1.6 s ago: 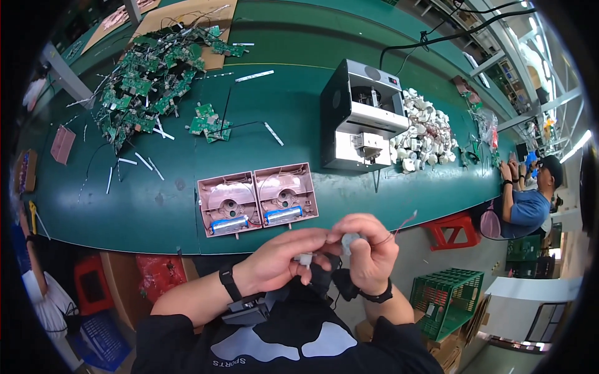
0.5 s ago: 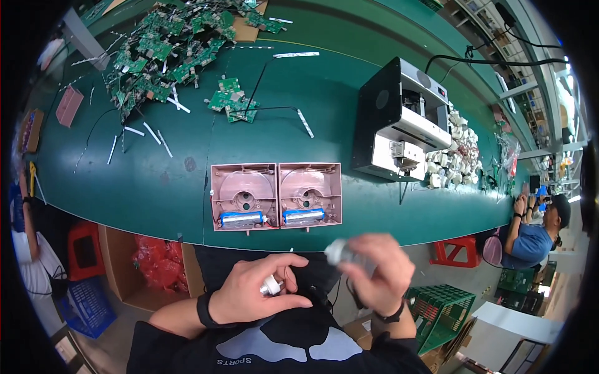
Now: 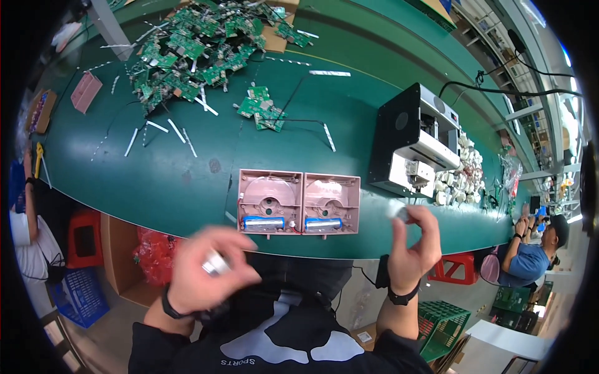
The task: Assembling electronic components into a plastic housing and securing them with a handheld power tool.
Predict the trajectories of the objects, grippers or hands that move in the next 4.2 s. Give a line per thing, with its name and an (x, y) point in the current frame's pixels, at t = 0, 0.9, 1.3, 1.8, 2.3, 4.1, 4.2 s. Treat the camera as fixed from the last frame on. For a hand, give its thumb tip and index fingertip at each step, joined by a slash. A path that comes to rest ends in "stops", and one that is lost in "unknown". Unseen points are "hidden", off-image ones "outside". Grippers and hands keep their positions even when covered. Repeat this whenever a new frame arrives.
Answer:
small white round motor with wires: (399, 211) (373, 228) (368, 194) stops
small white round motor with wires: (215, 264) (209, 170) (210, 139) stops
green circuit board with antenna wire: (255, 103) (266, 96) (235, 86) (220, 128) (315, 219) (379, 308) (379, 306)
left hand: (252, 269)/(247, 246) (244, 111)/(252, 95) (230, 78)/(231, 83) (199, 110)/(189, 130) (283, 231)/(299, 239) (317, 233)/(359, 178) (318, 233)/(362, 178)
right hand: (395, 218)/(410, 211) (364, 249)/(376, 222) (366, 232)/(379, 212) (361, 237)/(376, 220) (331, 259)/(329, 243) (377, 313)/(378, 308) (377, 312)/(378, 308)

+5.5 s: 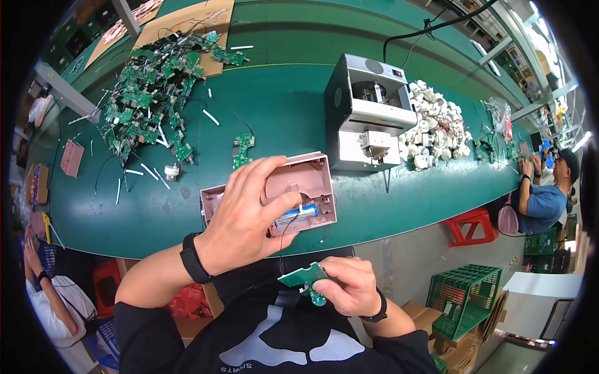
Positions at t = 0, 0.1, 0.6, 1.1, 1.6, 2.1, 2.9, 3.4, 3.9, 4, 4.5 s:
pink plastic housing with battery: (299, 194) (301, 192) (298, 194) (299, 191) (288, 214) (284, 228) (297, 203) (289, 198) stops
green circuit board with antenna wire: (305, 280) (311, 282) (332, 247) (312, 256) (310, 273) (306, 290) (301, 248) stops
green circuit board with antenna wire: (242, 151) (242, 151) (242, 151) (242, 151) (242, 151) (242, 151) (242, 151) (242, 151) (238, 122) (241, 142) (269, 317)
left hand: (287, 230)/(298, 196) (285, 230)/(297, 199) (285, 231)/(291, 201) (284, 233)/(296, 210) (269, 257)/(287, 241) (277, 274)/(292, 254) (288, 238)/(295, 219) (247, 195)/(259, 167) (226, 139)/(236, 123) (224, 164)/(237, 141) (226, 284)/(192, 242)
right hand: (311, 284)/(311, 275) (317, 282)/(316, 274) (332, 252)/(323, 250) (318, 262)/(317, 254) (337, 238)/(328, 231) (301, 263)/(294, 260) (307, 251)/(299, 250) (327, 237)/(330, 230) (340, 236)/(346, 222) (331, 238)/(340, 218) (279, 305)/(275, 288)

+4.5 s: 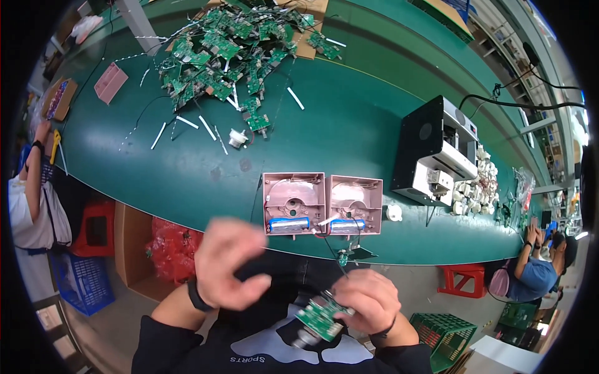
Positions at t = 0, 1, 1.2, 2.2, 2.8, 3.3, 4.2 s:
pink plastic housing with battery: (294, 203) (294, 219) (296, 219) (284, 230) (258, 259) (283, 202) (306, 192)
green circuit board with antenna wire: (321, 318) (299, 348) (297, 345) (251, 301) (267, 325) (281, 247) (300, 237)
left hand: (275, 276)/(263, 226) (287, 249)/(284, 186) (286, 252)/(283, 187) (273, 267)/(287, 250) (248, 295)/(257, 284) (270, 241)/(283, 223) (279, 228)/(298, 195)
right hand: (324, 307)/(334, 291) (310, 322)/(313, 319) (309, 322)/(313, 317) (278, 296)/(279, 287) (287, 271)/(293, 244) (284, 256)/(288, 259) (393, 219)/(405, 204)

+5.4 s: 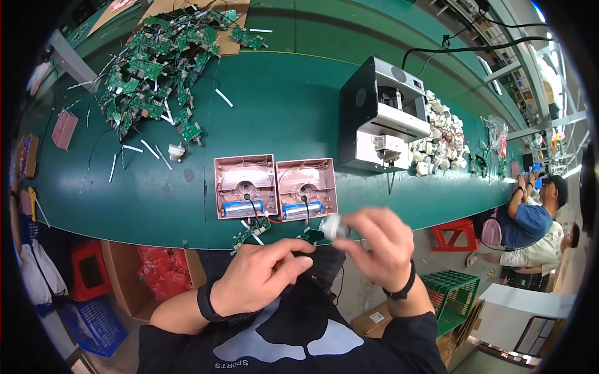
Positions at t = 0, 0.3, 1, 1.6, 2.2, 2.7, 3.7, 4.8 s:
small white round motor with wires: (332, 227) (307, 198) (308, 195) stops
small white round motor with wires: (177, 151) (177, 151) (177, 151) (177, 151) (190, 170) (266, 252) (272, 196) hidden
left hand: (306, 261)/(309, 256) (308, 269)/(314, 240) (295, 271)/(306, 245) (187, 178)/(178, 158) (190, 186)/(188, 161) (269, 271)/(257, 249) (236, 223)/(254, 207) (233, 225)/(252, 209)
right hand: (330, 245)/(340, 223) (312, 211)/(312, 191) (293, 206)/(292, 194) (319, 203)/(324, 194) (304, 243)/(308, 228) (280, 265)/(279, 249) (287, 203)/(281, 181) (259, 202)/(250, 193)

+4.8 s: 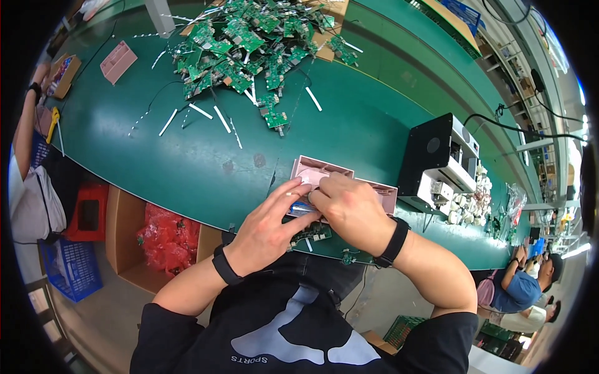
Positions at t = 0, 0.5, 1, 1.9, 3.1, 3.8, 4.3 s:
black electric screwdriver: hidden hidden hidden (480, 222) (480, 241) (455, 222) (505, 240)
left hand: (288, 224)/(315, 214) (287, 198)/(284, 160) (292, 191)/(289, 152) (296, 191)/(293, 151) (308, 195)/(299, 156) (308, 197)/(300, 158) (306, 195)/(298, 153)
right hand: (320, 209)/(317, 198) (475, 200)/(477, 192) (453, 188)/(458, 176) (484, 213)/(487, 201) (484, 236)/(482, 216) (443, 211)/(447, 198) (520, 235)/(516, 219)

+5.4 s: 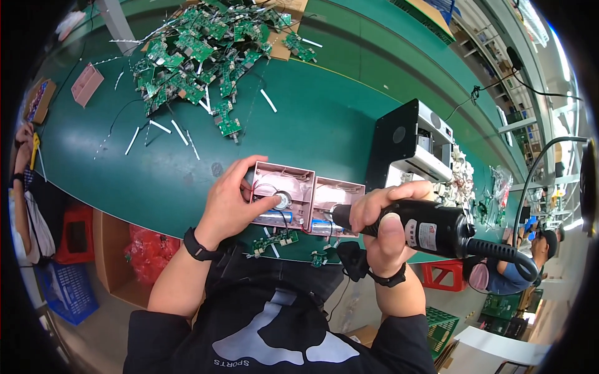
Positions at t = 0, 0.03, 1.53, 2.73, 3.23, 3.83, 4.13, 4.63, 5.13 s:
black electric screwdriver: (407, 224) (404, 223) (467, 254) (429, 239) (479, 238) (469, 227) (352, 235) (304, 197) (307, 199)
left hand: (275, 199)/(262, 160) (275, 200)/(262, 160) (273, 198)/(260, 160) (255, 212)/(252, 181) (255, 229)/(271, 220) (267, 231)/(279, 180) (273, 223)/(264, 149) stops
right hand: (383, 221)/(394, 189) (381, 220)/(392, 189) (489, 260)/(479, 215) (461, 252)/(444, 207) (514, 249)/(505, 222) (518, 230)/(496, 197) (378, 254)/(366, 179) (295, 194)/(305, 153) (293, 195)/(306, 150)

